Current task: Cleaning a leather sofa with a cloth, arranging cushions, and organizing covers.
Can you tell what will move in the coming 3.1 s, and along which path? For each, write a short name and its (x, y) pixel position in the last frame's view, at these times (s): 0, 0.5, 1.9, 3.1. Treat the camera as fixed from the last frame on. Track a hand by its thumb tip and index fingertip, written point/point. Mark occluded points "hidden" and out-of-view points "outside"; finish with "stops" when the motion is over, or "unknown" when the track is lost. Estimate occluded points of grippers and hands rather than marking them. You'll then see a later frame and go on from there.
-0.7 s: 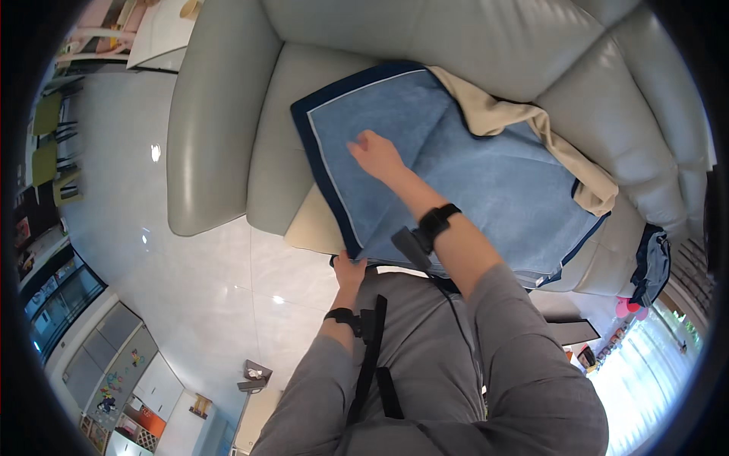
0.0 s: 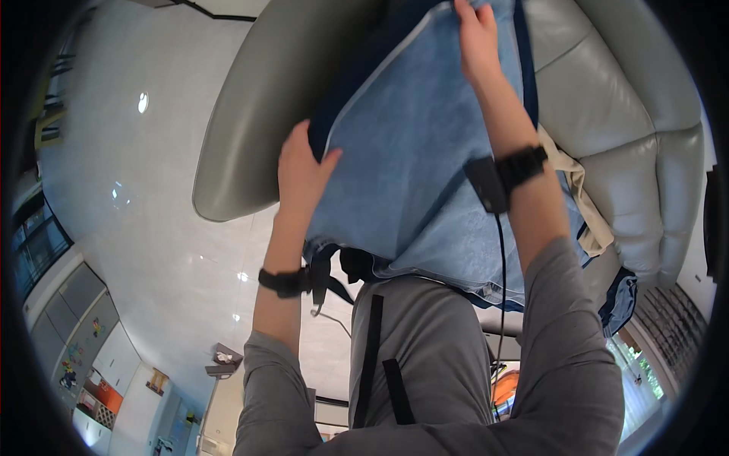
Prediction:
blue sofa cover with navy border: (427, 160) (402, 173) (393, 173) (471, 208)
left hand: (336, 158)/(307, 134) (299, 227)/(275, 211) (329, 189)/(312, 180) (421, 225)/(401, 205)
right hand: (453, 11)/(453, 9) (440, 19)/(429, 17) (401, 49)/(399, 37) (531, 270)/(535, 260)

